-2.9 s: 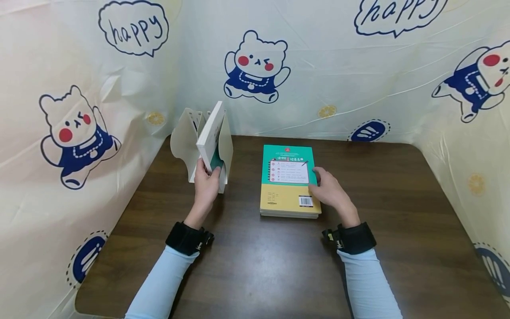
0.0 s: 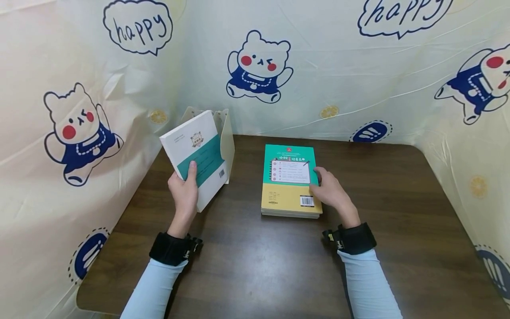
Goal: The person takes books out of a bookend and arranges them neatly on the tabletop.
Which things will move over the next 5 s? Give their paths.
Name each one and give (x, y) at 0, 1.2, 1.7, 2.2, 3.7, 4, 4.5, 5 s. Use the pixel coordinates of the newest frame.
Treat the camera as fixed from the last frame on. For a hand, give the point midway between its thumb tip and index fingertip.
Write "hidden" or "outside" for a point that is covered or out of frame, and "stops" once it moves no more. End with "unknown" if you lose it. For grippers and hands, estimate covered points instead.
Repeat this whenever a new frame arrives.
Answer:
white book with teal band: (197, 159) (190, 164) (188, 166) (187, 169) (199, 173) (205, 174) (211, 172) (217, 170)
left hand: (183, 158) (174, 163) (173, 166) (173, 169) (182, 172) (187, 173) (194, 171) (200, 168)

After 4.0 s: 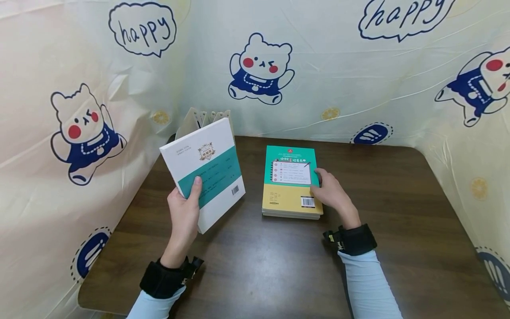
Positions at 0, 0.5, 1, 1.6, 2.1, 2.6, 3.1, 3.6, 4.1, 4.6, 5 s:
white book with teal band: (207, 174) (213, 173) (219, 170) (221, 168) (224, 165) (227, 164) (226, 161) (226, 160) (226, 159) (232, 162) (240, 164)
left hand: (190, 173) (197, 171) (203, 168) (205, 166) (207, 161) (211, 159) (210, 157) (208, 155) (201, 151) (196, 151) (204, 152)
right hand: (308, 178) (307, 178) (308, 178) (306, 174) (289, 169) (258, 165) (247, 161) (246, 160) (246, 157) (252, 160) (258, 163)

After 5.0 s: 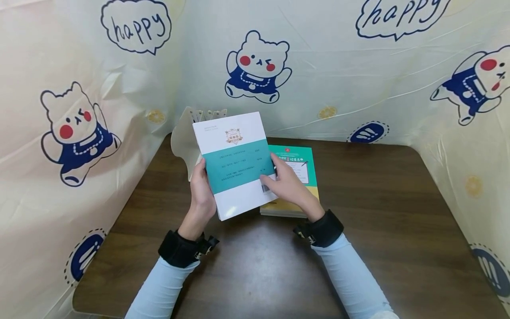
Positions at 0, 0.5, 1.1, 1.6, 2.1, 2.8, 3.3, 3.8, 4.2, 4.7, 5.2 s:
white book with teal band: (237, 164) (243, 165) (253, 162) (261, 164) (268, 163) (273, 164) (278, 165) (282, 166) (286, 168) stops
left hand: (201, 151) (207, 157) (219, 156) (222, 159) (231, 158) (236, 161) (242, 161) (251, 166) (255, 169) (257, 172) (258, 173)
right hand: (255, 162) (261, 164) (272, 163) (279, 165) (285, 167) (288, 168) (294, 169) (298, 169) (302, 171) stops

